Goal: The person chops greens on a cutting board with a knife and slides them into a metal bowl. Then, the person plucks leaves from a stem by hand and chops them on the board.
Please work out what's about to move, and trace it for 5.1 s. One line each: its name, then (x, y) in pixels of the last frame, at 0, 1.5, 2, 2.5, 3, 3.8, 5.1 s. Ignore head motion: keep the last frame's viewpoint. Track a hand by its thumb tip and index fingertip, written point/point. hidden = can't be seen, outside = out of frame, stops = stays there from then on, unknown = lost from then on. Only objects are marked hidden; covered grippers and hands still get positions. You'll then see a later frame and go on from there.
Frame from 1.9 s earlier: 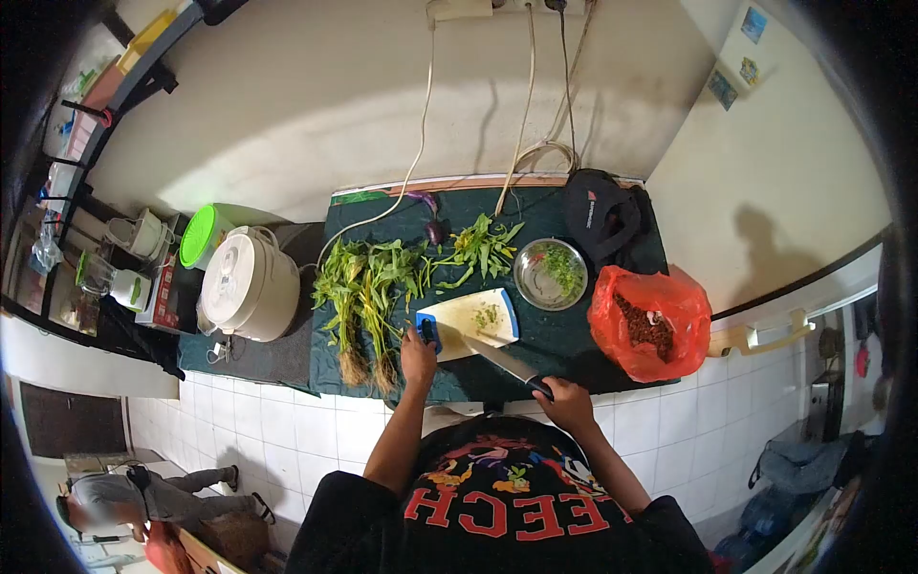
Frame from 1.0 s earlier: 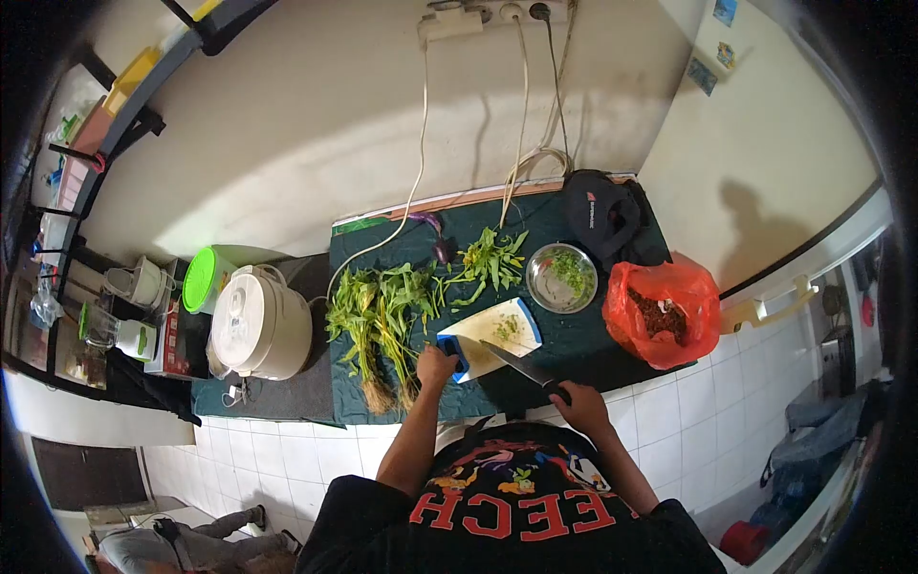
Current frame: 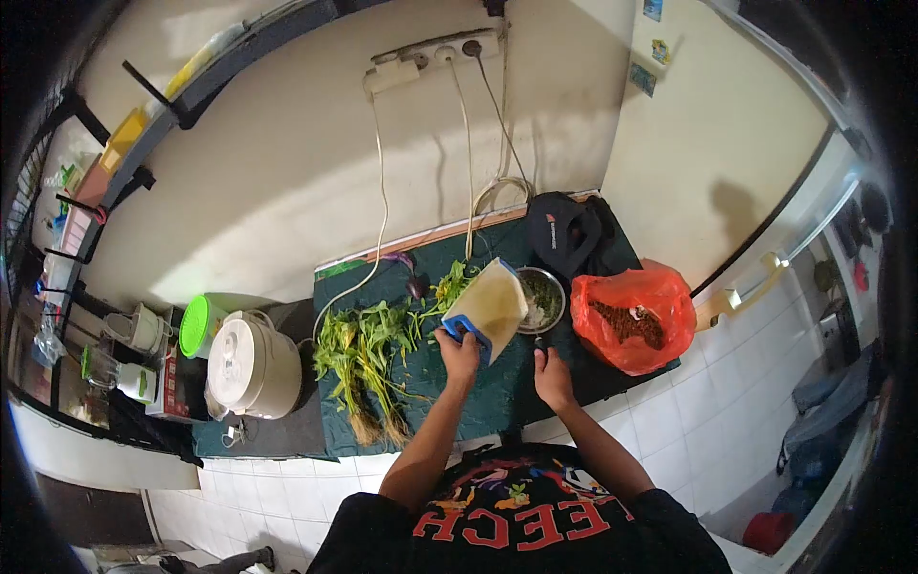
white cutting board with blue handle: (488, 309) (456, 378) (457, 371) stops
kitchen knife with black handle: (536, 319) (508, 375) (507, 382) (515, 387) (502, 381) (500, 346) (490, 347)
leafy green stem: hidden hidden hidden hidden (439, 314) (448, 352) (464, 372)
left hand: (470, 334)/(457, 327) (424, 383)/(417, 380) (426, 346)/(423, 345) (413, 321)/(413, 322) (449, 325)/(441, 320) (445, 347)/(443, 350) (462, 368)/(462, 362)
right hand: (539, 351)/(546, 352) (541, 409)/(547, 398) (539, 416)/(547, 405) (546, 422)/(554, 414) (536, 411)/(543, 401) (499, 373)/(505, 359) (481, 386)/(480, 376)

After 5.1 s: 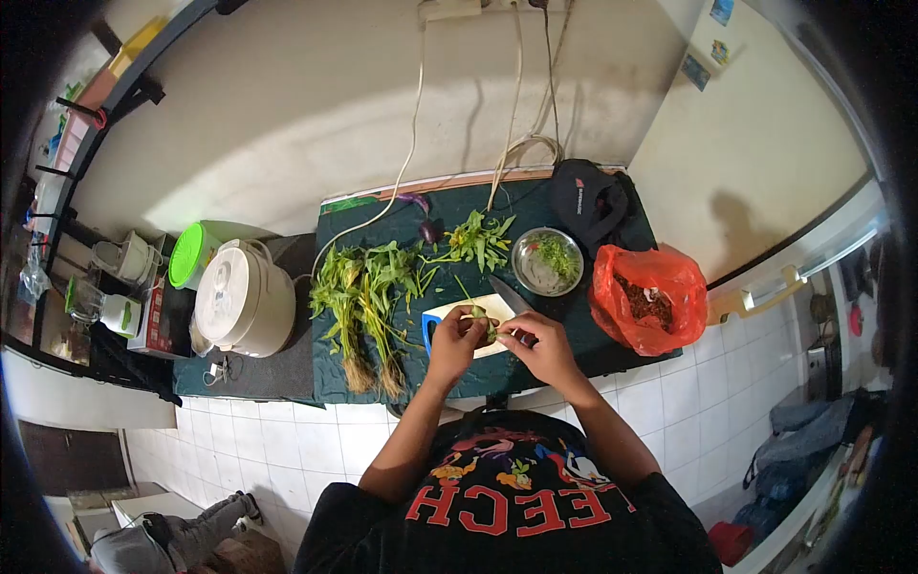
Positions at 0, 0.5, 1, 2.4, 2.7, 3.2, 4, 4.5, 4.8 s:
leafy green stem: (485, 323) (490, 323) (474, 317) (483, 322) (485, 334) (481, 345) (479, 323) stops
left hand: (483, 319)/(482, 313) (491, 327)/(493, 325) (477, 317)/(484, 321) (488, 327)/(490, 319) (482, 329)/(479, 322) (473, 341)/(466, 326) (478, 338)/(485, 329) stops
right hand: (504, 340)/(504, 330) (502, 336)/(512, 327) (495, 342)/(485, 328) (508, 330)/(508, 321) (501, 335)/(500, 333) (494, 346)/(490, 344) (492, 327)/(491, 322) (499, 338)/(497, 329) (534, 338)/(544, 314)

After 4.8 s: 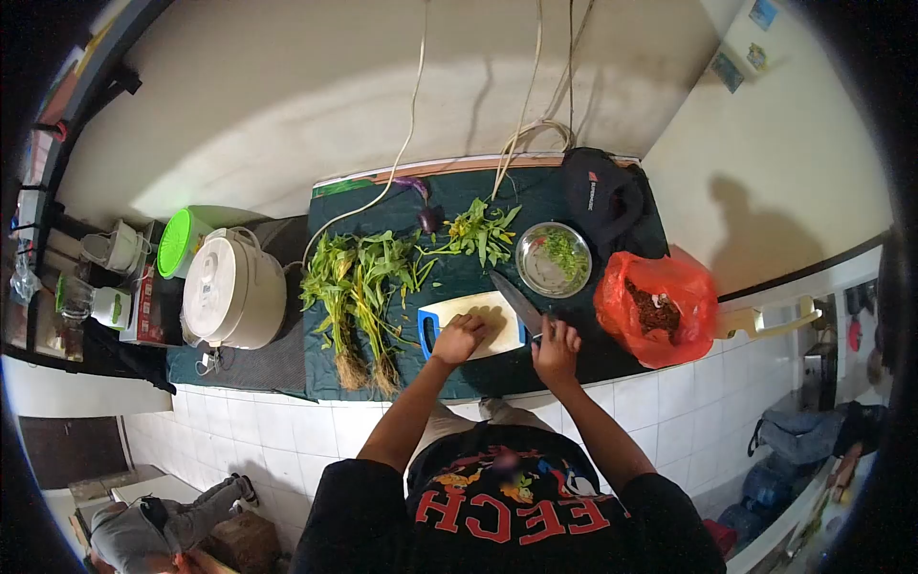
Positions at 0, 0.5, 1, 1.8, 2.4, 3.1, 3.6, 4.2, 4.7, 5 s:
kitchen knife with black handle: (525, 310) (527, 330) (506, 334) (500, 324) (495, 316) (500, 333) (494, 322) (495, 330) stops
right hand: (536, 343)/(548, 318) (532, 361)/(541, 361) (508, 367)/(518, 370) (505, 363)/(519, 364) (504, 352)/(517, 354) (503, 363)/(516, 363) (501, 353)/(513, 354) (499, 359)/(510, 360) stops

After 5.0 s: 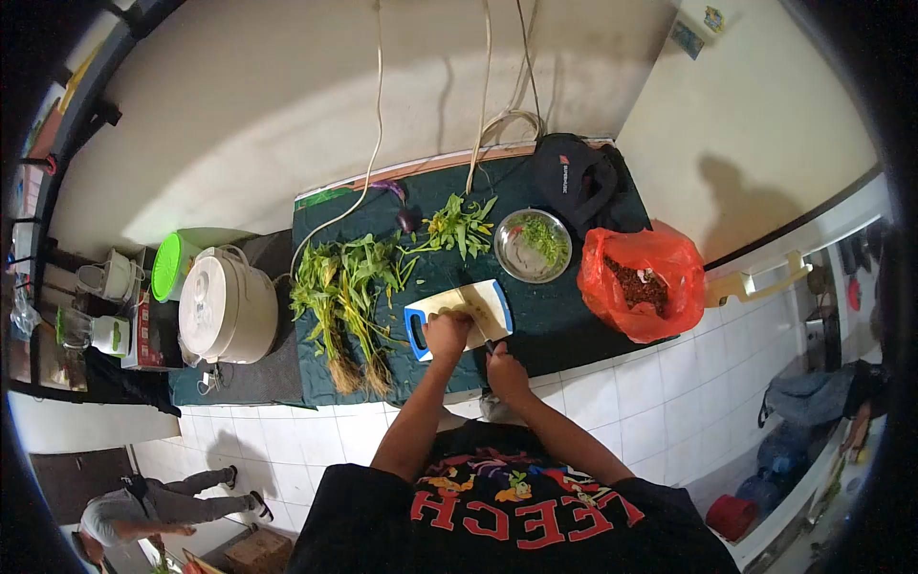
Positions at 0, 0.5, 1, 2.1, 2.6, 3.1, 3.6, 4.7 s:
kitchen knife with black handle: (479, 323) (472, 315) (471, 313) (468, 316) (467, 320) (469, 326) (467, 322) (460, 321)
left hand: (467, 321)/(464, 319) (466, 324)/(465, 321) (464, 326)/(463, 322) (460, 329)/(459, 323) stops

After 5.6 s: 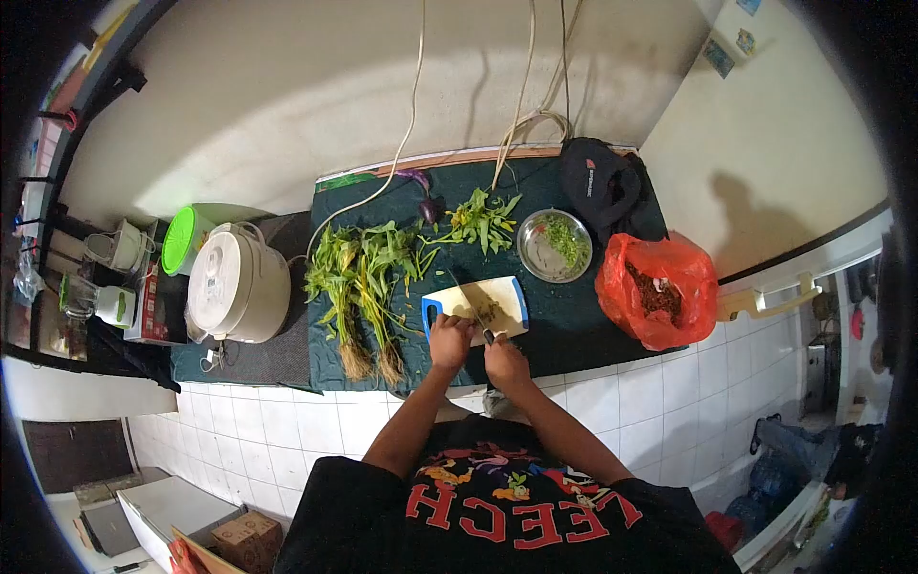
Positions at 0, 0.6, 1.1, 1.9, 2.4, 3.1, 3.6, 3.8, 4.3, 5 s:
left hand: (472, 329)/(470, 323) (471, 333)/(470, 327) (468, 337)/(469, 330) (461, 338)/(465, 330) (453, 341)/(460, 330) (449, 344)/(458, 333) (451, 341)/(455, 334) (452, 340)/(452, 336) (451, 345)/(454, 338) (467, 331)/(467, 325)

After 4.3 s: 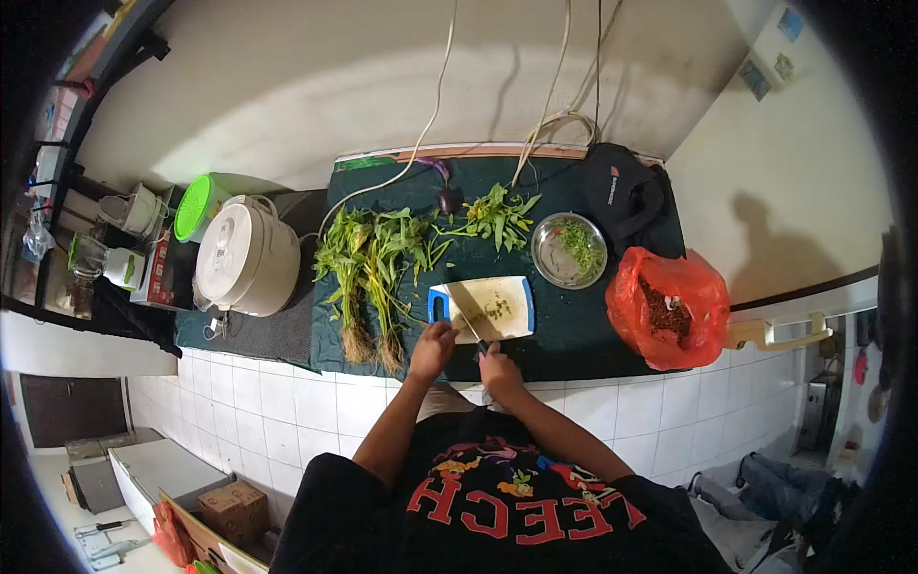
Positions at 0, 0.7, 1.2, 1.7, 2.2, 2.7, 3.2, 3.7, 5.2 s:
kitchen knife with black handle: (470, 327) (491, 316) (485, 308) (486, 320) (481, 312) (478, 312) (478, 317) (473, 311) (512, 324)
left hand: (453, 340)/(457, 333) (470, 328)/(471, 322) (469, 328)/(470, 319) (470, 325)/(451, 306) (468, 325)/(451, 307) (468, 325)/(450, 306) (469, 323)/(450, 307) (465, 324)/(464, 321) (490, 314)/(488, 311)
right hand: (480, 355)/(494, 353) (500, 347)/(512, 352) (489, 341)/(503, 339) (493, 350)/(505, 349) (492, 343)/(504, 342) (487, 340)/(501, 339) (487, 348)/(498, 347) (483, 337)/(496, 336) (520, 357)/(535, 355)

